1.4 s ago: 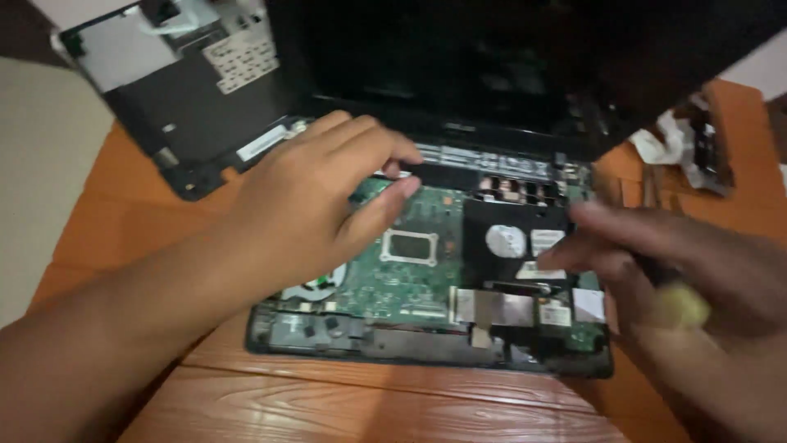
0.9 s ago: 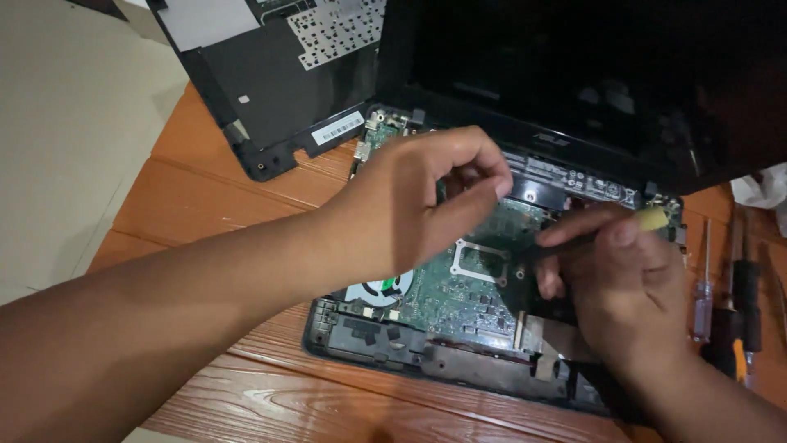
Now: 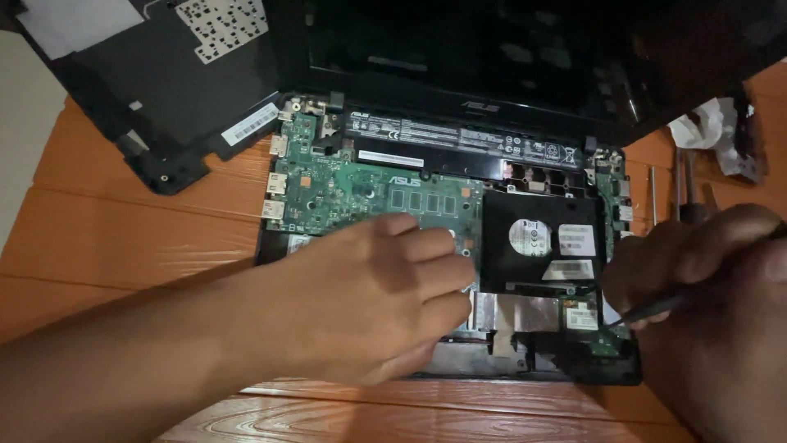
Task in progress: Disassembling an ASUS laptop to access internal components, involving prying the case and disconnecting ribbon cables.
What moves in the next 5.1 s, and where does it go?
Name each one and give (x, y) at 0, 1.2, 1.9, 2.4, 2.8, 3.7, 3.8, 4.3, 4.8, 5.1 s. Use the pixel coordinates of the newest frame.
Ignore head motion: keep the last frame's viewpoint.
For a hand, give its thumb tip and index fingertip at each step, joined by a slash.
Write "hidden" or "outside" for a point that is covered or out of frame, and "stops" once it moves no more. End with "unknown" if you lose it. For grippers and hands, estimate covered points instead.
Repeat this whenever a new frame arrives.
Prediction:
black precision screwdriver with yellow cap: (695, 293) outside outside (597, 271) (562, 245) (562, 245) (562, 245) (562, 245) (562, 245) (548, 233)
left hand: (431, 323)/(424, 314) (469, 418)/(513, 305) (486, 416)/(512, 288) (476, 415)/(492, 297) (462, 416)/(483, 298) (461, 404)/(486, 298) (461, 407)/(487, 296) (471, 413)/(485, 300) (476, 287)/(549, 271) (547, 283)/(551, 288)
right hand: (693, 237)/(695, 270) outside outside/(742, 215) (612, 248)/(563, 229) (727, 216)/(709, 189) (760, 189)/(753, 178) (737, 189)/(732, 179) (651, 210)/(659, 258) (641, 242)/(639, 255) (638, 241)/(647, 253)

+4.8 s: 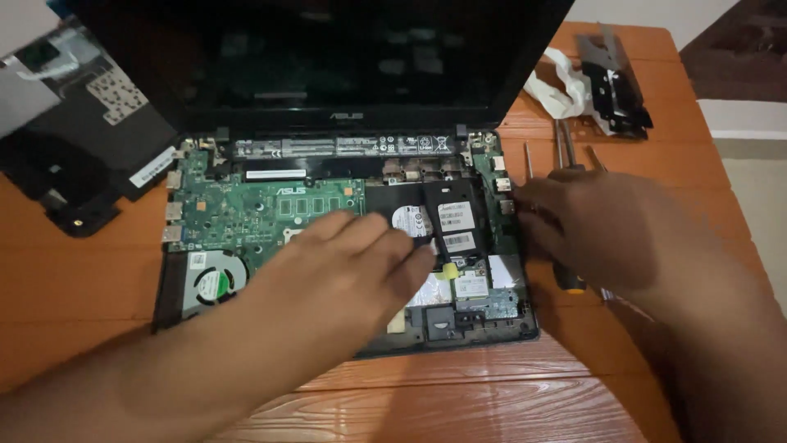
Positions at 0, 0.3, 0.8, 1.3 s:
black precision screwdriver with yellow cap: (438, 230) (430, 219) (357, 208) (366, 225)
left hand: (366, 278)/(421, 251) (431, 264)/(438, 267) (375, 230)/(390, 227) (411, 255)/(412, 236)
right hand: (523, 213)/(534, 226) (527, 213)/(542, 224) (531, 197)/(540, 215) (527, 194)/(551, 218)

